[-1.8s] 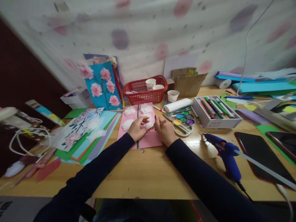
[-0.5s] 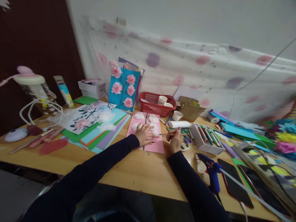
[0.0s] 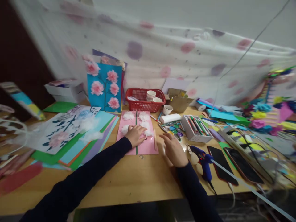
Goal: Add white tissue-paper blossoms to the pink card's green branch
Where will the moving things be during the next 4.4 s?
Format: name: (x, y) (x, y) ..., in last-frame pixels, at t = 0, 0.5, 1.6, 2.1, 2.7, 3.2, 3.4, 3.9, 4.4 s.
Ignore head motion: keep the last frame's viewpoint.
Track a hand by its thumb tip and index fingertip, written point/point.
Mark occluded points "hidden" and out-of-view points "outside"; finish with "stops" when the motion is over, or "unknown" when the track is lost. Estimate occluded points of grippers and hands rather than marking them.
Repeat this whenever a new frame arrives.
blue hot glue gun: (203, 158) (203, 157) (210, 142) (162, 140) (155, 139) (155, 138) (156, 138) (157, 139) (158, 140)
left hand: (146, 138)/(147, 131) (149, 134)/(149, 127) (146, 128)/(148, 126) (146, 133)/(147, 132) stops
right hand: (165, 143)/(160, 138) (201, 163)/(206, 164) (201, 141)/(203, 148) (156, 140)/(162, 149) (150, 140)/(156, 146) (150, 139)/(154, 145) (151, 139)/(155, 146) (152, 140)/(156, 146) (153, 140)/(157, 146)

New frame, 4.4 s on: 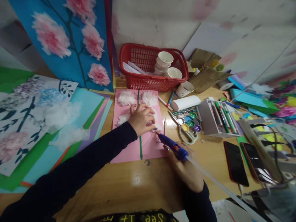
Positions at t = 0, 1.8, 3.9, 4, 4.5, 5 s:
blue hot glue gun: (174, 147) (179, 147) (172, 150) (173, 150) (194, 152) (246, 171)
right hand: (166, 146)/(169, 151) (171, 147)/(170, 146) (165, 150)/(168, 156) (166, 150)/(171, 157) (183, 150)/(182, 154) (240, 162)/(224, 169)

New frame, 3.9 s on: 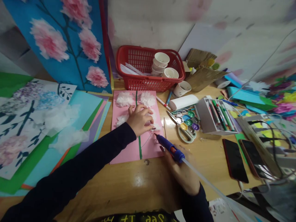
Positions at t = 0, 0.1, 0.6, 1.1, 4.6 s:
blue hot glue gun: (171, 149) (172, 149) (196, 152) (253, 172) hidden
left hand: (153, 126)/(151, 125) (153, 126)/(151, 126) (153, 126)/(151, 126) (154, 120)/(153, 122) (57, 102)/(58, 102)
right hand: (164, 149)/(167, 155) (165, 149)/(170, 156) (182, 149)/(181, 152) (238, 159)/(224, 166) unknown

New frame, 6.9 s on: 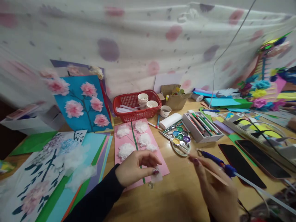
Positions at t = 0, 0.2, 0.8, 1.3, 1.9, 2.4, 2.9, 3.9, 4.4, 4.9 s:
flat wooden stick: (190, 170) (187, 171) (182, 172) (181, 171) (187, 170) (183, 171) (184, 170) (188, 174) (176, 163) (174, 155)
small white tissue-paper piece: (157, 176) (158, 168) (159, 173) (158, 173) (161, 173) (160, 175) (160, 174) (161, 172) (181, 210) (145, 166)
left hand: (160, 174)/(158, 166) (158, 166)/(156, 158) (158, 171)/(159, 158) (159, 171)/(161, 161) (159, 177)/(162, 162) (159, 177)/(163, 163) (162, 176)/(161, 160) (160, 177)/(161, 161) outside/(191, 200) (149, 173)/(150, 159)

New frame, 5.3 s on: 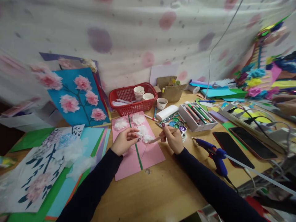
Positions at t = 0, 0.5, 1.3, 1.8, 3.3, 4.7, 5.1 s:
flat wooden stick: (162, 136) (158, 137) (159, 140) (157, 141) (171, 129) hidden hidden
small white tissue-paper piece: (140, 138) (144, 141) stops
left hand: (139, 140)/(138, 133) (142, 141)/(141, 133) (143, 141)/(142, 133) (143, 142)/(142, 134) (135, 135)/(137, 127) unknown
right hand: (162, 126)/(160, 137) (159, 127)/(157, 138) (162, 130)/(157, 142) (158, 132)/(155, 142) (180, 116)/(169, 129) unknown

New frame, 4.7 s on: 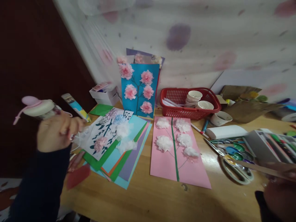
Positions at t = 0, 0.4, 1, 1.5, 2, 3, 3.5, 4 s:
flat wooden stick: hidden hidden (262, 167) (232, 166) (229, 164) (233, 167) (231, 167) (224, 163)
small white tissue-paper piece: hidden (119, 126) (153, 131) (199, 152) (198, 154) (200, 157) (199, 160) (197, 155)

